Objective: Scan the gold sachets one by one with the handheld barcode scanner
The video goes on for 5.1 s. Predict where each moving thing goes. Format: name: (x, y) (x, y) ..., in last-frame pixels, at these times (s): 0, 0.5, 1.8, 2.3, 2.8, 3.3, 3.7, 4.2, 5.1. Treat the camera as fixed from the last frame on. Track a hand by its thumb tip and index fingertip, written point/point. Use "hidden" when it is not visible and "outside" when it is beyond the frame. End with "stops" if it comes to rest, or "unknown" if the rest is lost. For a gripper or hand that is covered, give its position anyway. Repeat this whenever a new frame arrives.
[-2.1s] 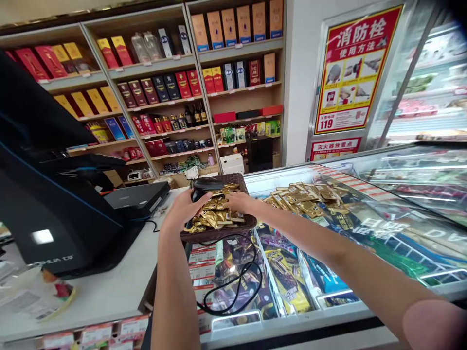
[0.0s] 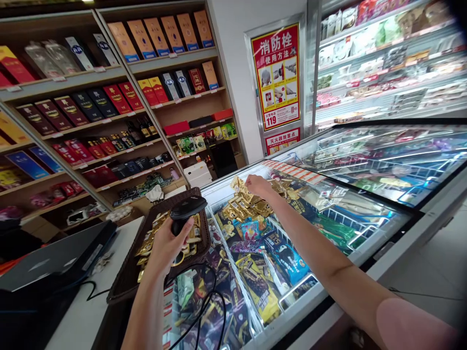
black handheld barcode scanner: (185, 212) hidden (190, 212) (189, 212) (170, 215) (116, 243) (115, 240) (131, 229) (183, 222)
gold sachet: hidden hidden (221, 194) (222, 194) (253, 194) hidden hidden hidden hidden
gold sachet: hidden hidden hidden hidden hidden hidden (174, 221) (214, 206) (227, 202)
right hand: (246, 188)/(246, 187) (237, 196)/(235, 194) (226, 189)/(228, 193) (226, 188)/(228, 193) (243, 199)/(243, 196) (203, 210)/(204, 208) (182, 223)/(183, 225) (221, 198)/(217, 200) (230, 201)/(233, 197)

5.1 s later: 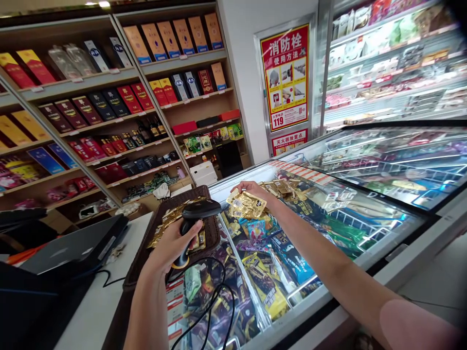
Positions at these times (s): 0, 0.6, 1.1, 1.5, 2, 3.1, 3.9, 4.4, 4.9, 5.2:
black handheld barcode scanner: (196, 214) (199, 214) (169, 217) (127, 232) (126, 231) (152, 219) (194, 210) (189, 210) (146, 220) (124, 227)
gold sachet: hidden hidden hidden hidden (179, 218) (208, 213) (228, 193) (242, 184) (282, 183) hidden
left hand: (205, 222)/(198, 231) (207, 224)/(200, 232) (180, 220)/(174, 231) (143, 228)/(137, 238) (137, 231)/(137, 243) (165, 221)/(160, 236) (202, 218)/(197, 228) (199, 217)/(192, 229) (159, 222)/(153, 235) (140, 227)/(134, 240)
right hand: (240, 197)/(242, 193) (240, 195)/(242, 192) (266, 187)/(264, 182) (231, 197)/(229, 192) (188, 219)/(187, 221) (210, 211)/(211, 208) (231, 188)/(232, 188) (244, 180)/(245, 178) (266, 186)/(266, 185) (211, 208)/(213, 208)

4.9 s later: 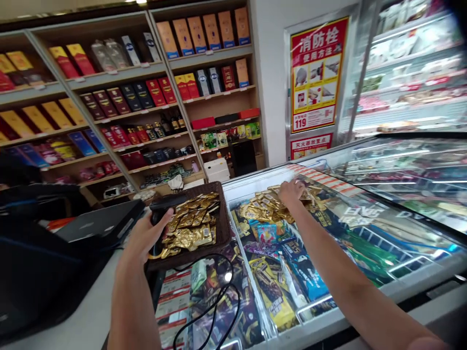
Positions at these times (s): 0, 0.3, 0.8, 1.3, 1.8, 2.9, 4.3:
black handheld barcode scanner: (162, 207) (142, 211) (146, 209) (168, 208) (191, 202) (205, 202) (152, 211)
gold sachet: hidden hidden (195, 226) (200, 215) (239, 196) (250, 191) hidden
left hand: (175, 211)/(167, 223) (157, 213)/(150, 225) (157, 215)/(154, 226) (180, 212)/(173, 226) (201, 209)/(194, 220) (216, 212)/(207, 220) (161, 214)/(158, 227)
right hand: (283, 189)/(282, 188) (224, 204)/(225, 205) (194, 233)/(195, 228) (207, 224)/(208, 220) (242, 198)/(244, 200) (255, 193)/(253, 194) (207, 220)/(207, 209)

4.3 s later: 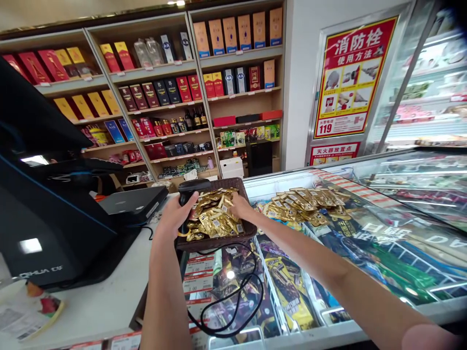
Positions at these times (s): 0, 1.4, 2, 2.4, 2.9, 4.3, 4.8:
black handheld barcode scanner: (190, 191) (241, 191) (228, 192) (213, 192) (205, 192) (229, 190) (233, 189)
gold sachet: (228, 204) (273, 191) hidden hidden hidden hidden hidden
gold sachet: hidden hidden hidden hidden (217, 217) (271, 189) (274, 188)
left hand: (199, 195)/(193, 206) (251, 202)/(238, 210) (238, 200)/(227, 207) (222, 196)/(213, 207) (215, 197)/(208, 209) (239, 198)/(228, 206) (242, 199)/(231, 207)
right hand: (231, 210)/(231, 199) (279, 191)/(279, 192) unknown

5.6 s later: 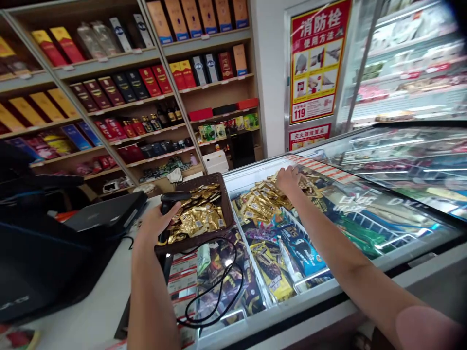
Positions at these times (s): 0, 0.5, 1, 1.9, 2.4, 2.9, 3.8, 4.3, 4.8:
black handheld barcode scanner: (171, 200) (160, 204) (166, 197) (201, 190) (224, 190) (223, 192) (149, 206) (154, 203) (192, 189)
gold sachet: hidden (200, 216) (227, 193) (256, 180) (254, 182) (256, 186) hidden hidden hidden
gold sachet: hidden hidden hidden hidden hidden hidden hidden (198, 213) (259, 194)
left hand: (184, 203)/(175, 213) (171, 206)/(166, 216) (176, 198)/(171, 211) (212, 197)/(203, 204) (234, 198)/(223, 205) (232, 202)/(223, 205) (164, 209)/(154, 222) (164, 206)/(159, 218) (203, 195)/(194, 204)
right hand: (275, 176)/(277, 173) (215, 215)/(200, 220) (224, 195)/(227, 191) (258, 173)/(259, 179) (257, 177)/(258, 182) (261, 183)/(263, 188) (211, 216)/(212, 212) (200, 224)/(201, 211) (261, 197)/(261, 189)

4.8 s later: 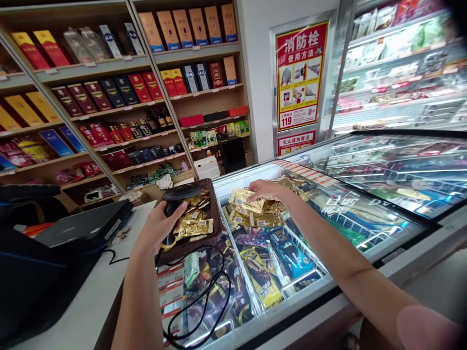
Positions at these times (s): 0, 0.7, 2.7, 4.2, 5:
black handheld barcode scanner: (178, 197) (208, 199) (133, 213) (231, 207) (199, 215)
left hand: (189, 204)/(180, 213) (216, 209)/(208, 213) (144, 215)/(142, 227) (241, 217)/(231, 227) (210, 222)/(200, 230)
right hand: (248, 203)/(248, 195) (251, 194)/(252, 189) unknown

